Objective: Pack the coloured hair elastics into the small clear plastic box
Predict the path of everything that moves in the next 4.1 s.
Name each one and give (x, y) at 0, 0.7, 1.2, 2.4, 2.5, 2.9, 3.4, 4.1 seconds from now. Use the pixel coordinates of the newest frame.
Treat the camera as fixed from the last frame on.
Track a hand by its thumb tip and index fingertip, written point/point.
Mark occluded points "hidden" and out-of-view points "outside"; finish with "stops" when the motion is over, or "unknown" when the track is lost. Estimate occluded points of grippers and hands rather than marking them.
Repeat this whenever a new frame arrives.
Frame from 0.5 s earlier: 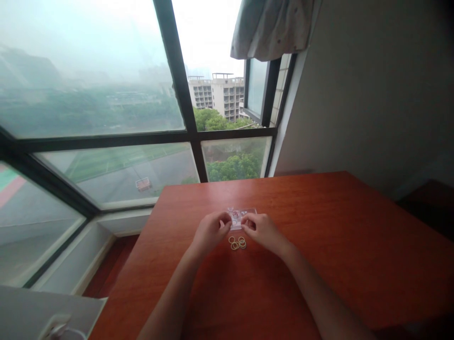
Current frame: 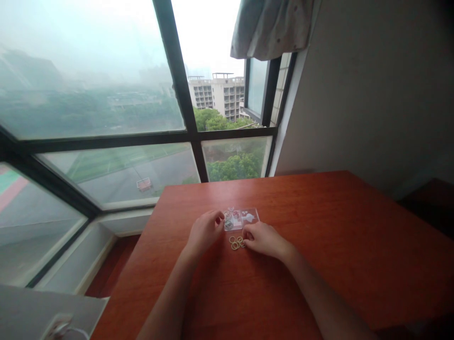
yellow hair elastic: (241, 243) (242, 241) (239, 240) (236, 221) (236, 222) hidden hidden hidden
left hand: (222, 222)/(224, 222) (224, 223)/(226, 223) (225, 224)/(228, 224) (228, 223)/(230, 225) (226, 223)/(227, 224) (223, 222)/(224, 224) (226, 229)/(227, 232) (233, 242)/(235, 245)
right hand: (246, 241)/(246, 242) (247, 237)/(247, 240) (244, 238)/(245, 239) (244, 224)/(241, 223) (244, 225)/(242, 224) (243, 234)/(244, 234) (243, 232)/(243, 232) (245, 220)/(243, 219)

